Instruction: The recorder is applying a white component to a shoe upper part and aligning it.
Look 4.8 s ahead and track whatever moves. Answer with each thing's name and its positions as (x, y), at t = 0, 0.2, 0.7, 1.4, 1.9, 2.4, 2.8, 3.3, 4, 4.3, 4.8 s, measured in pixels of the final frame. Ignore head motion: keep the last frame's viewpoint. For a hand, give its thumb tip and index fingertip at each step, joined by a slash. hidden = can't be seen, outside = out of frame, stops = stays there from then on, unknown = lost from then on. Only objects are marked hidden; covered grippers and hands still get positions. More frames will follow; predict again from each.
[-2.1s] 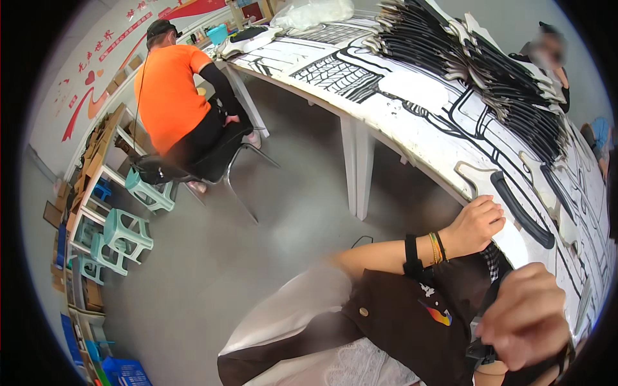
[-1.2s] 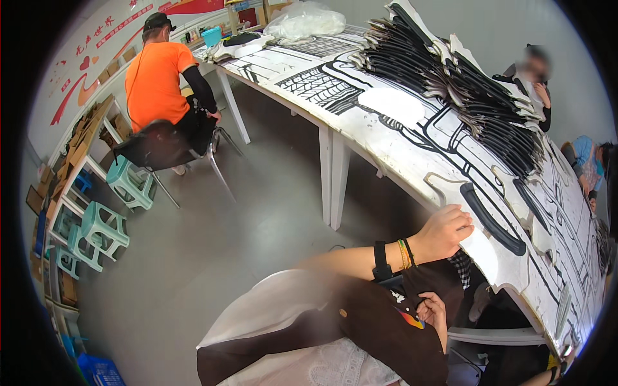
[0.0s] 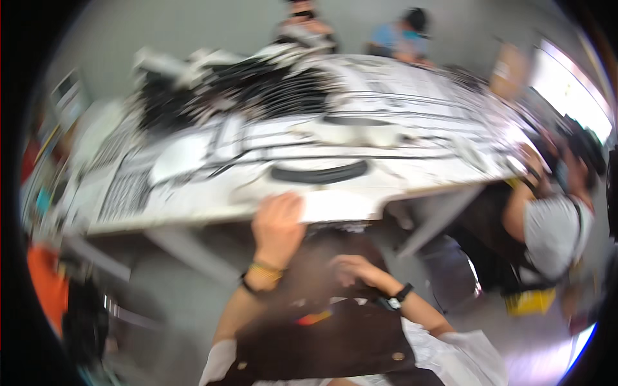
beige shoe upper with black padded collar: (319, 191) (366, 183) (361, 171) (315, 232) (347, 239) (343, 198) (338, 194) (336, 244) (366, 252) (356, 253) (377, 256)
left hand: (299, 218)/(300, 200) (293, 205)/(298, 193) (352, 250)/(345, 243) (365, 269)/(362, 262) (372, 271)/(369, 262) (360, 258)/(358, 235) (362, 281)/(366, 266) (362, 283)/(363, 275) (357, 244)/(346, 240) (344, 238)/(329, 244) (367, 257)/(352, 254)
right hand: (340, 268)/(329, 267) (351, 245)/(343, 230) (349, 226)/(352, 174) (384, 242)/(351, 215) (374, 238)/(367, 227) (355, 222)/(356, 187) (357, 246)/(361, 194) (366, 250)/(356, 229) (369, 252)/(360, 229) (370, 245)/(350, 222) (393, 244)/(371, 230)

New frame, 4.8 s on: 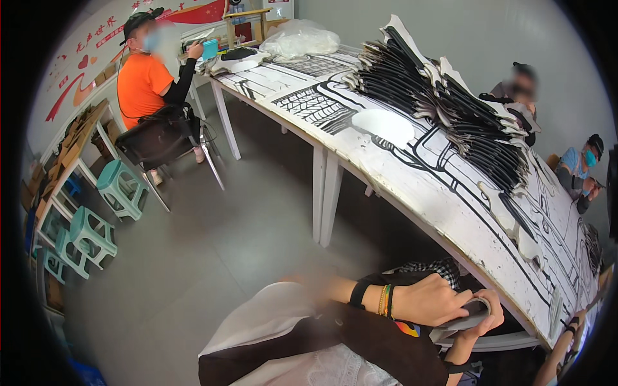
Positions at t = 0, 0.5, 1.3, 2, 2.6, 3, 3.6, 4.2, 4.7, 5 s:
beige shoe upper with black padded collar: (470, 316) (468, 323) (494, 306) (511, 306) (468, 314) (462, 312) (468, 320) (511, 282) (505, 238) (489, 227)
left hand: (462, 312)/(457, 301) (468, 314)/(462, 303) (449, 257)/(445, 257) (471, 284)/(461, 279) (476, 289)/(470, 279) (474, 275)/(466, 273) (467, 292)/(466, 290) (471, 263)/(472, 244) (458, 181)/(449, 185) (453, 173)/(446, 176)
right hand: (489, 315)/(476, 297) (487, 322)/(477, 302) (453, 292)/(471, 266) (506, 292)/(511, 278) (488, 306)/(493, 285) (500, 310)/(485, 273) (479, 307)/(472, 288) (523, 267)/(501, 259) (490, 281)/(498, 249) (465, 271)/(487, 235)

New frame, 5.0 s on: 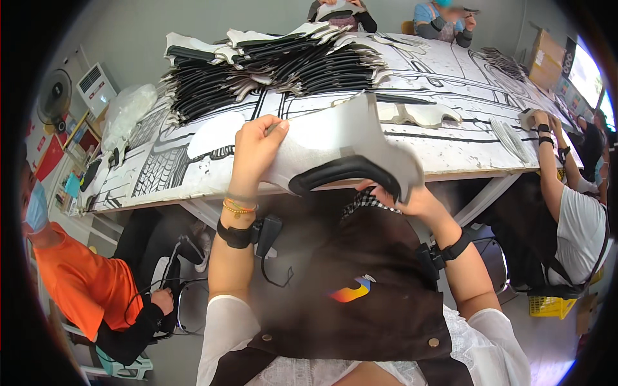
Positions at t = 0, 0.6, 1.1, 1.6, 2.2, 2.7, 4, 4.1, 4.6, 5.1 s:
beige shoe upper with black padded collar: (340, 152) (331, 90) (289, 5) (294, 24) (293, 31) hidden hidden hidden hidden hidden
beige shoe upper with black padded collar: (410, 111) (410, 111) (410, 111) (410, 111) (410, 125) (383, 146) (349, 147) stops
white semicircular component: (213, 134) (213, 134) (213, 134) (213, 134) (213, 134) (213, 134) (220, 129) (216, 129) (356, 208) (336, 230)
left hand: (286, 126)/(284, 132) (309, 131)/(318, 112) (248, 23)/(254, 4) (288, 36)/(289, 34) (384, 118)/(388, 104) (336, 143)/(339, 117) (209, 140)/(206, 128) (195, 139)/(193, 128) (357, 237)/(364, 231) (316, 227)/(312, 224)
right hand: (373, 197)/(365, 148) (362, 124)/(341, 124) (364, 151)/(353, 154) (363, 148)/(354, 154) (360, 146)/(351, 153) (408, 188)/(403, 184) (360, 247)/(356, 245) (357, 246)/(353, 244) (375, 225)/(355, 203) (371, 232)/(367, 224)

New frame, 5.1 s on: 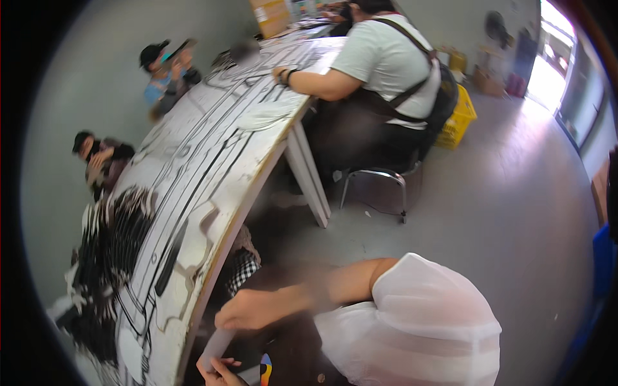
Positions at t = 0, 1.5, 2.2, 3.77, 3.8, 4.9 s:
beige shoe upper with black padded collar: (185, 265) (185, 265) (185, 265) (181, 276) (180, 278) (165, 286)
white semicircular component: (218, 347) (162, 281) (155, 262) (143, 248) (143, 248) (143, 271)
left hand: (213, 356)/(214, 353) (171, 286)/(169, 292) (147, 303)/(151, 297) (173, 313)/(148, 324) (171, 313)/(141, 326) (147, 296)/(159, 295)
right hand: (227, 329)/(224, 324) (188, 240)/(175, 224) (166, 217)/(157, 207) (176, 223)/(172, 221) stops

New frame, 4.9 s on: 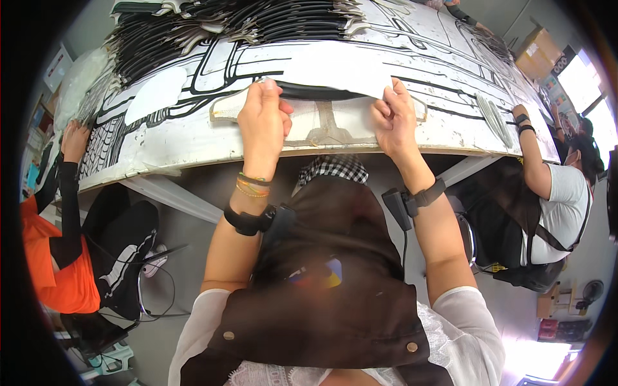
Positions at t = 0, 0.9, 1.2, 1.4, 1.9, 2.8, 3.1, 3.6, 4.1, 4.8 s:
white semicircular component: (336, 68) (327, 119) (327, 121) stops
left hand: (273, 81)/(278, 93) (293, 115)/(292, 116) (295, 118)/(292, 121) (297, 120)/(293, 121) (299, 120)/(296, 122) (299, 121)/(294, 119) (297, 121)/(291, 118) stops
right hand: (389, 85)/(384, 79) (375, 111)/(371, 114) (375, 110)/(369, 116) (375, 110)/(368, 115) (375, 107)/(367, 114) (369, 104)/(361, 107) (371, 112)/(366, 111) (369, 118)/(371, 120) (370, 124)/(375, 121) (390, 142)/(382, 123)

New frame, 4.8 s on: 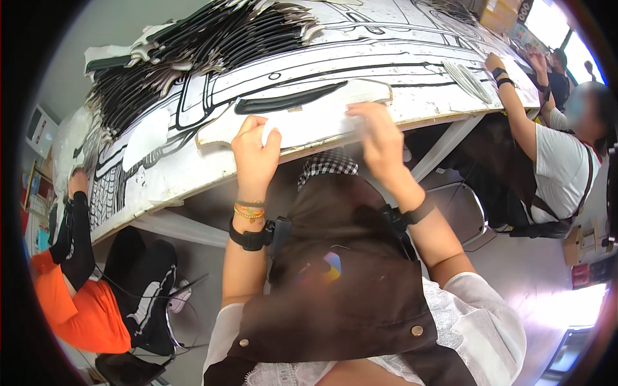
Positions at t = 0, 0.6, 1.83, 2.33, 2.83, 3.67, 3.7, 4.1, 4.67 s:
beige shoe upper with black padded collar: (295, 110) (295, 110) (299, 113) (299, 110) (297, 113) (308, 103) (307, 103) (303, 111) (301, 113)
white semicircular component: (305, 126) (294, 125) (292, 128) (287, 128) (287, 128) (292, 122) (291, 122) (301, 130) (308, 131)
left hand: (273, 130)/(270, 128) (276, 127)/(273, 127) (273, 126)/(257, 135) (273, 131)/(251, 143) (274, 139)/(254, 147) (279, 122)/(262, 128) (280, 123)/(264, 126) (313, 168)/(296, 140) (281, 161)/(279, 135)
right hand: (365, 127)/(352, 111) (313, 155)/(299, 130) (314, 156)/(289, 138) (312, 158)/(286, 141) (311, 156)/(285, 140) (316, 150)/(299, 127) (319, 149)/(306, 124) (324, 151)/(314, 127) (346, 144)/(338, 125)

